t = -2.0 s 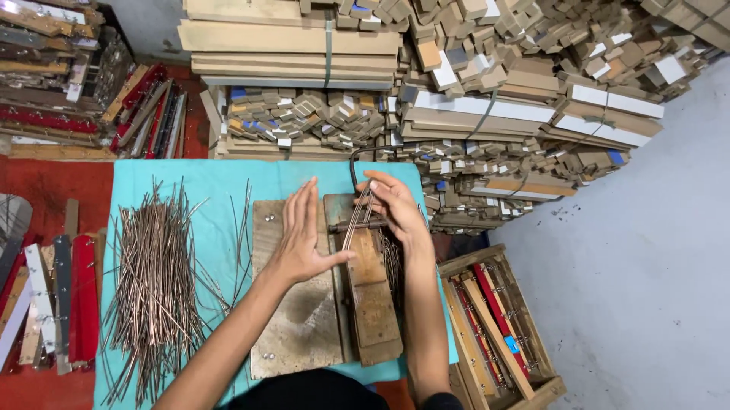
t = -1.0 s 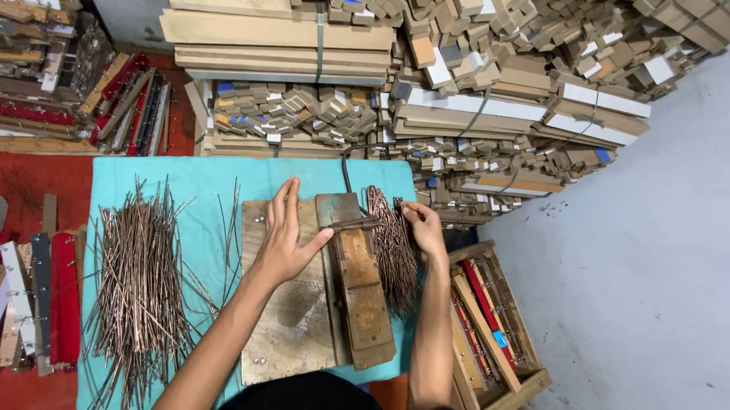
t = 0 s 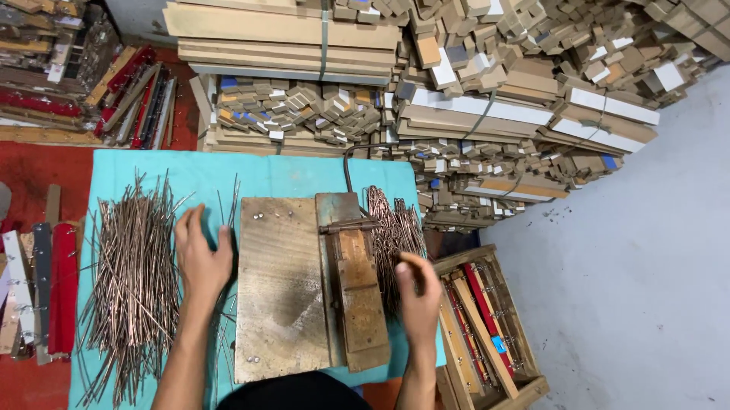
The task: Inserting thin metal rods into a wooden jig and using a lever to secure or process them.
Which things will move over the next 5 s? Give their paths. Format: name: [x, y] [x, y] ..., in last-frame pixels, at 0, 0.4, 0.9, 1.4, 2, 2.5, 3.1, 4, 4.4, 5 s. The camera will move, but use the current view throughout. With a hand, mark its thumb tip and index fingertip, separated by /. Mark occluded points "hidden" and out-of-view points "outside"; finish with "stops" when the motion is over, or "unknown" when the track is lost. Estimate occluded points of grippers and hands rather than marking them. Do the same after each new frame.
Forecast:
small bunch of thin copper rods: hidden [227, 218] [213, 221] [206, 227] [202, 220] [180, 202] [151, 189] [216, 250] [214, 246] [177, 204]
single thin copper rod: hidden hidden hidden hidden hidden hidden [170, 206] [152, 242] stops
left hand: [222, 227]/[202, 206] [232, 232]/[212, 209] [217, 233]/[198, 200] [216, 231]/[181, 197] [207, 226]/[203, 205] [190, 213]/[181, 188] [163, 200]/[150, 176] [233, 273]/[210, 234] [234, 270]/[200, 234] [197, 233]/[191, 203]
right hand: [403, 267]/[401, 255] [318, 296]/[328, 266] [317, 296]/[326, 268] [316, 296]/[325, 268] stops

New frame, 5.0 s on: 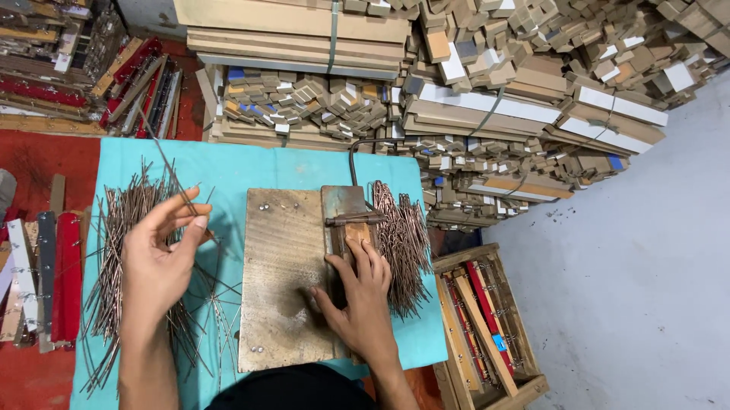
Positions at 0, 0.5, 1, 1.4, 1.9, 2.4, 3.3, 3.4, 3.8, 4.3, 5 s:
bent metal lever handle: [351, 161] [351, 161] [351, 161] [351, 161] [351, 161] [351, 161] [351, 161] [351, 161] [351, 161] [357, 144] [381, 105]
small bunch of thin copper rods: [182, 191] [252, 202] [269, 209] [264, 179] [338, 155] [351, 181] [359, 207] [358, 206] [359, 208] [358, 206] [354, 256]
left hand: [202, 221]/[197, 191] [260, 213]/[264, 194] [274, 220]/[278, 199] [273, 197]/[273, 171] [343, 159]/[340, 133] [356, 193]/[357, 172] [365, 205]/[359, 183] [362, 205]/[358, 185] [362, 207]/[358, 185] [363, 207]/[359, 184] [339, 188]/[337, 164]
right hand: [314, 288]/[326, 261] [315, 289]/[327, 261] [314, 289]/[325, 260] [317, 290]/[328, 261] [318, 290]/[328, 261] [357, 272]/[370, 253] [407, 269]/[408, 257] [401, 246]/[404, 232] [354, 176]/[362, 189] [349, 167]/[363, 177] [356, 142]/[366, 147]

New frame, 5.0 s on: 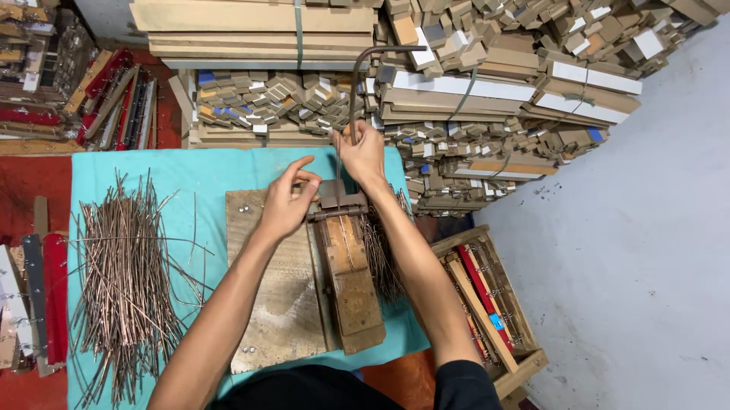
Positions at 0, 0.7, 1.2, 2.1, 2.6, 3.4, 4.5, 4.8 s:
bent metal lever handle: [352, 97] [417, 302] [422, 292] [343, 116] [330, 148] [329, 154] stops
small bunch of thin copper rods: [343, 225] [343, 225] [343, 225] [343, 225] [343, 225] [330, 233] [428, 168] [407, 211]
left hand: [317, 184]/[313, 160] [330, 195]/[320, 166] [324, 199]/[316, 170] [323, 198]/[316, 173] [325, 199]/[318, 173] [301, 178]/[303, 162] [305, 183]/[305, 162] [306, 183]/[305, 162]
right hand: [331, 136]/[341, 140] [388, 275]/[403, 261] [391, 229]/[395, 232] [368, 163]/[348, 175] [339, 165]/[346, 184] [335, 206]/[326, 192] [438, 151]/[453, 151] [404, 197]/[407, 190]

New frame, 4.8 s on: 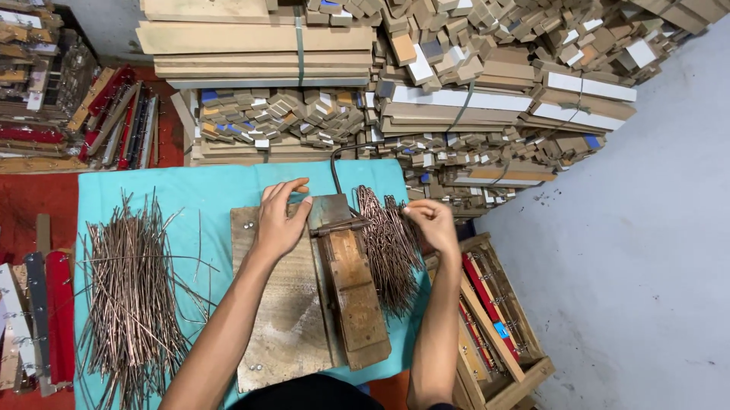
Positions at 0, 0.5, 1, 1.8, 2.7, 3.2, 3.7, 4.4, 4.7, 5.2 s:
small bunch of thin copper rods: hidden hidden hidden hidden hidden hidden [128, 246] [129, 213] [125, 219] [253, 220]
left hand: [309, 200]/[308, 180] [307, 202]/[307, 181] [233, 236]/[224, 219] [158, 253]/[150, 223] [163, 243]/[150, 215] [139, 258]/[103, 224] [125, 252]/[108, 220] [126, 225]/[129, 205] [121, 223]/[112, 213] [252, 226]/[251, 211]
right hand: [405, 211]/[409, 203] [417, 208]/[416, 205] [399, 250]/[398, 246] [320, 283]/[324, 266] [318, 284]/[323, 267] [322, 277]/[326, 264] stops

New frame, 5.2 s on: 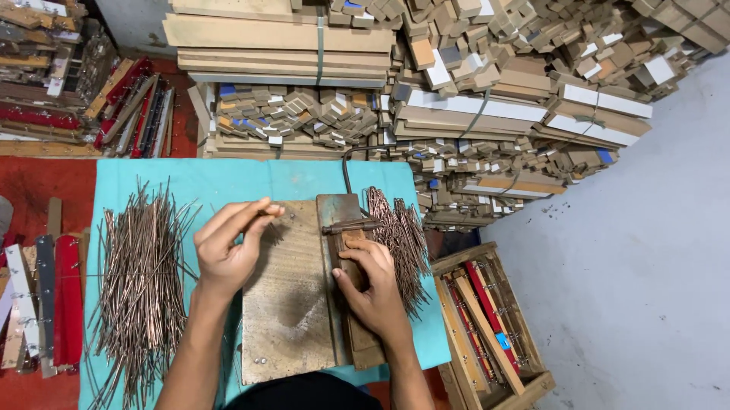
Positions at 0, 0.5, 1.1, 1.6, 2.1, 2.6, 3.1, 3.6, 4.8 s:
bent metal lever handle: [344, 167] [344, 167] [344, 167] [344, 167] [344, 167] [344, 167] [344, 167] [348, 146] [354, 136]
small bunch of thin copper rods: [269, 210] [269, 197] [328, 161] [325, 165] [349, 204] [349, 218] [352, 217] [352, 217] [353, 267]
left hand: [268, 216]/[268, 200] [268, 206]/[272, 192] [318, 160]/[308, 134] [319, 163]/[310, 135] [347, 201]/[345, 175] [351, 210]/[346, 180] [351, 209]/[346, 181] [352, 212]/[349, 183] [332, 184]/[335, 174]
right hand: [337, 270]/[340, 258] [335, 270]/[339, 256] [337, 272]/[338, 259] [361, 257]/[363, 254] [391, 261]/[378, 259] [410, 254]/[394, 252] [357, 179]/[358, 197] [347, 177]/[360, 189] [346, 177]/[354, 187]

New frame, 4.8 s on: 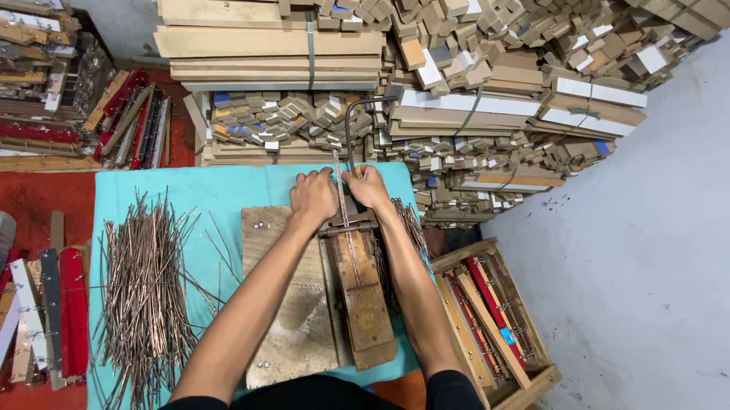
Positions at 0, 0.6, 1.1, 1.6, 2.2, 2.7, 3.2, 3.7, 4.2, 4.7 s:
bent metal lever handle: [348, 137] [384, 153] [434, 281] [418, 314] [419, 321] [421, 318] [436, 282] [428, 210] [387, 160] [372, 130]
right hand: [342, 177]/[351, 187] [361, 153]/[374, 151] [391, 253]/[401, 230] [394, 293]/[405, 284] [398, 298]/[407, 285] [394, 285]/[405, 275] [402, 228]/[410, 225] [405, 196]/[361, 186] [388, 176]/[347, 180] [353, 179]/[350, 173]

